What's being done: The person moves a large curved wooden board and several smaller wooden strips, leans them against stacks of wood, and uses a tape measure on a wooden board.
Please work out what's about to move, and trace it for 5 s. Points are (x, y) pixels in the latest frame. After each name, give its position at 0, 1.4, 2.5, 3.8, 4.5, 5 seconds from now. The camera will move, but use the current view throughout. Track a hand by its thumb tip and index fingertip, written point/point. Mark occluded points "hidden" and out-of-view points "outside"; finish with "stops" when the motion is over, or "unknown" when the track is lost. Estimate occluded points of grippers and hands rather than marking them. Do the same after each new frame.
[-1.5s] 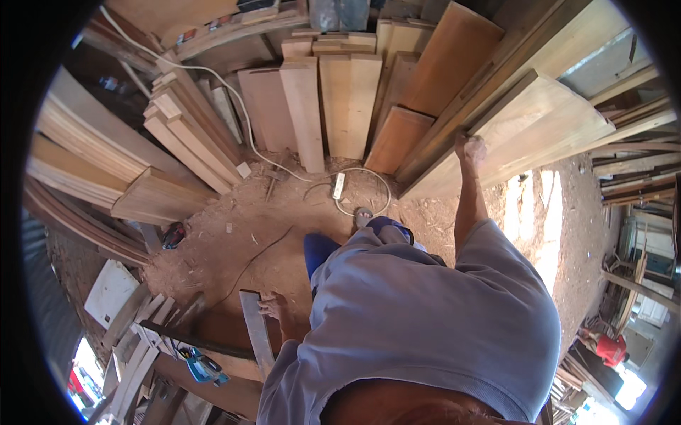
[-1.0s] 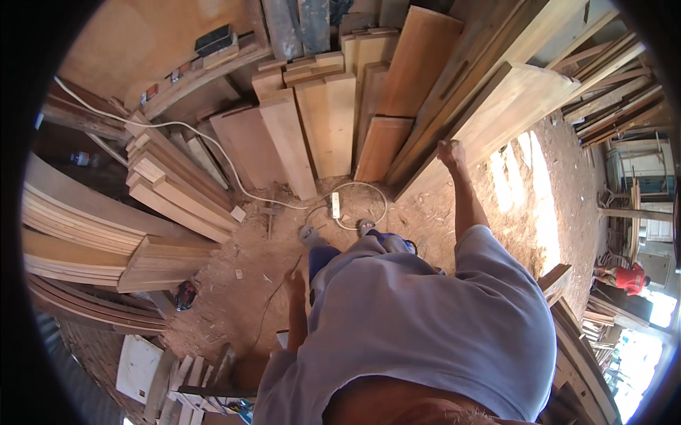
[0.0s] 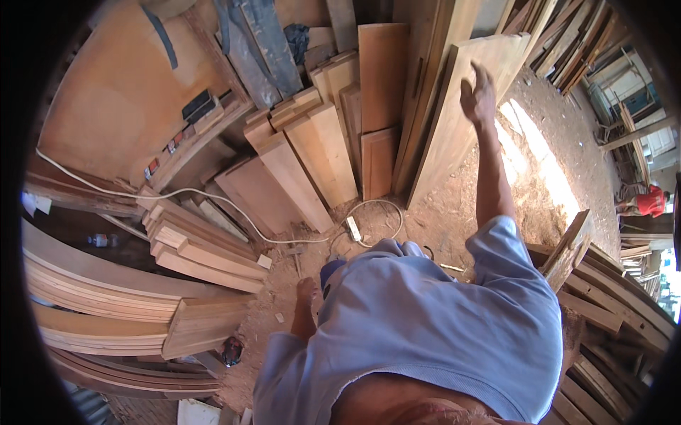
large light wooden board: (464, 106) (494, 154) (511, 145) (508, 131) (489, 98) (463, 108)
left hand: (309, 278)/(310, 282) (319, 222)/(313, 225) (316, 215)/(313, 221) (321, 220)/(315, 224) (309, 229)/(308, 234) (307, 234)/(305, 239)
right hand: (460, 80)/(470, 64) (530, 136)/(544, 125) (529, 135)/(551, 138) (503, 124)/(508, 133) (466, 87)/(470, 98) (446, 158)/(448, 169)

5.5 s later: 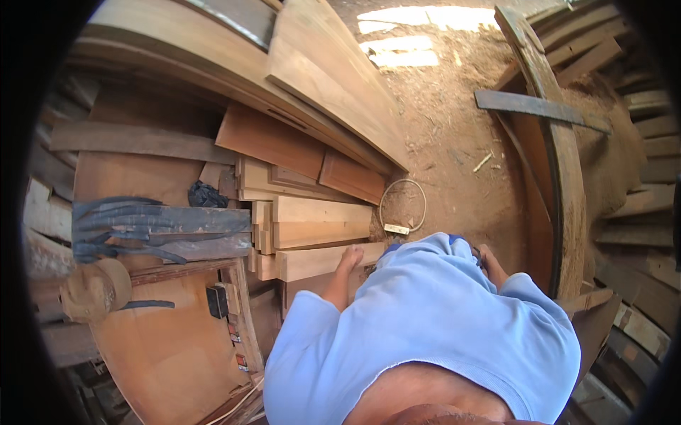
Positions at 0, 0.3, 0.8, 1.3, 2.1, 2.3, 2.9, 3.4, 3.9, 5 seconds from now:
yellow and black tape measure: hidden hidden hidden hidden (535, 395) (535, 395) (535, 395) (535, 395) (533, 390) (522, 287)
left hand: (361, 247)/(361, 253) (395, 226)/(393, 231) (425, 234)/(421, 238) (431, 237)/(427, 239) (439, 214)/(435, 213) (457, 221)/(452, 222) (480, 262)/(477, 256) (490, 291)/(491, 271) (486, 291)/(486, 271) (515, 275)/(511, 276)
right hand: (473, 255)/(475, 261) (479, 233)/(477, 240) (503, 270)/(502, 275) (504, 257)/(502, 264) (492, 311)/(497, 317) (481, 307)/(484, 312) (518, 363)/(516, 362) (524, 393)/(523, 400) (524, 384)/(527, 390) (516, 283)/(514, 282)

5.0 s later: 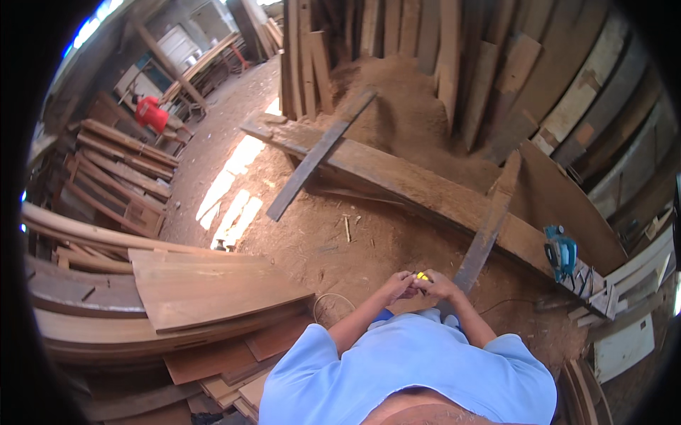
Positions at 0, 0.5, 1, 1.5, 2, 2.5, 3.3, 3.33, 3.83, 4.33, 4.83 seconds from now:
large light wooden board: (213, 287) (213, 287) (213, 287) (213, 287) (203, 294) (203, 266) (195, 258) stops
yellow and black tape measure: (421, 278) (348, 304) (316, 271) (297, 219) (267, 216) (210, 217) (216, 210) (216, 210) (223, 215) (233, 219) (232, 222)
left hand: (414, 277)/(416, 279) (347, 300)/(344, 299) (260, 309)/(259, 310) (202, 319)/(203, 336) (202, 320)/(204, 328) (209, 289)/(209, 295) (202, 285)/(192, 291) (202, 285)/(192, 291) (205, 288)/(193, 283) (210, 286)/(206, 283) (209, 287)/(204, 284)
right hand: (417, 282)/(422, 279) (348, 312)/(359, 302) (326, 276)/(322, 270) (302, 224)/(299, 220) (271, 221)/(267, 217) (212, 221)/(202, 218) (216, 215)/(203, 212) (216, 215)/(203, 212) (224, 220)/(212, 216) (234, 224)/(224, 220) (236, 227)/(229, 224)

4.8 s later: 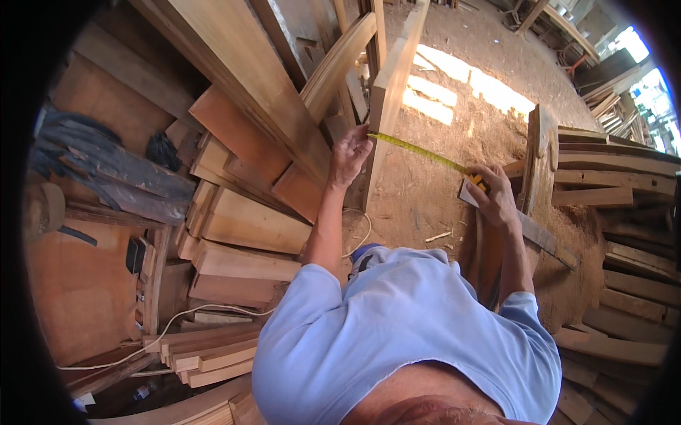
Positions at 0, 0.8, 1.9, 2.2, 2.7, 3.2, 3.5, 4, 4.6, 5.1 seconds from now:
large light wooden board: (392, 93) (402, 73) (407, 75) (389, 80) (358, 88) (347, 95) (357, 89) (351, 95) (347, 99) (351, 95)
yellow and black tape measure: (479, 182) (519, 91) (489, 147) (443, 226) hidden hidden hidden hidden hidden hidden
left hand: (371, 143)/(368, 125) (395, 99)/(389, 63) (387, 107)/(383, 94) (366, 122)/(359, 118) (326, 129)/(317, 131) (319, 133)/(308, 127) (301, 36)/(288, 16) (281, 46)/(263, 43) (283, 43)/(261, 42) (297, 36)/(274, 25)
right hand: (472, 187)/(473, 171) (514, 92)/(517, 79) (485, 146)/(487, 128) (436, 226)/(440, 220) (438, 256)/(444, 258) (428, 244)/(433, 242) (433, 240)/(438, 239) (454, 250)/(458, 254) (445, 239)/(448, 243) (446, 238)/(452, 244)

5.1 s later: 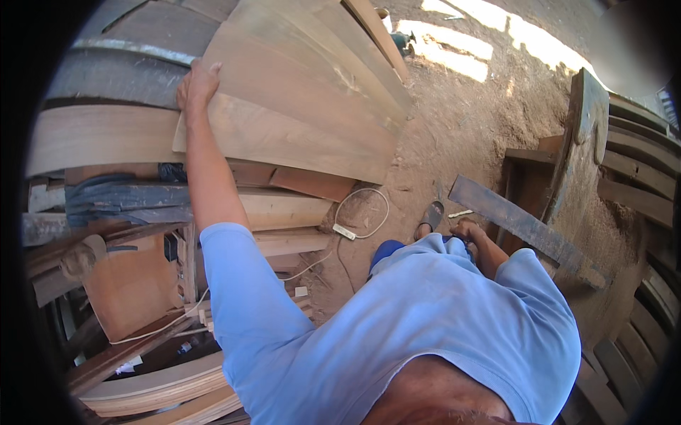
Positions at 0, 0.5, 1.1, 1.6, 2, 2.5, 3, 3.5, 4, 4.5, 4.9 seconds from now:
large light wooden board: (298, 98) (330, 283) stops
yellow and black tape measure: hidden hidden hidden hidden hidden (320, 220) hidden hidden hidden (273, 357) (287, 375)
left hand: (217, 64)/(196, 60) (316, 180)/(308, 158) (348, 293)/(351, 293) (338, 287)/(342, 286) (354, 317)/(350, 320) (352, 331)/(351, 342) (361, 346)/(366, 345) (355, 345)/(361, 344) (356, 342)/(362, 340) (338, 351)/(344, 340) (335, 362)/(341, 353)
right hand: (452, 230)/(459, 235) (443, 232)/(453, 233) (416, 239)/(418, 235) (382, 234)/(382, 230) (361, 199)/(359, 198) (322, 224)/(327, 216) (296, 276)/(297, 265) unknown

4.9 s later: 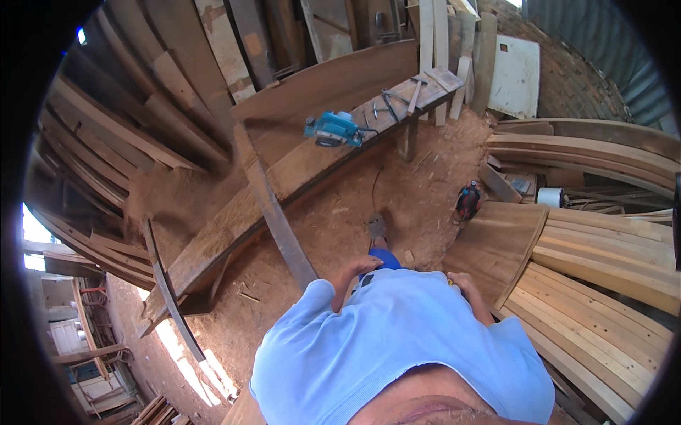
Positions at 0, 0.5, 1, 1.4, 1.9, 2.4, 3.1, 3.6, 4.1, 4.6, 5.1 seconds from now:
yellow and black tape measure: (451, 282) (447, 224) (402, 114) (392, 100) (396, 105) stops
left hand: (384, 263)/(380, 262) (359, 214)/(359, 220) (334, 231)/(339, 236) (364, 205)/(368, 209) (360, 196)/(365, 201) (356, 185)/(357, 190) (284, 235)/(277, 247) (280, 231)/(278, 242) (285, 218)/(275, 225) (384, 227)/(382, 227) (401, 192)/(395, 194)
right hand: (449, 273)/(450, 281) (441, 221)/(447, 226) (401, 126)/(408, 120) (397, 111)/(397, 104) (402, 112)/(399, 102) (426, 116)/(436, 110) (398, 169)/(403, 175) (395, 196)/(400, 198) (428, 227)/(429, 234) (447, 283)/(444, 290) (409, 304)/(403, 306)

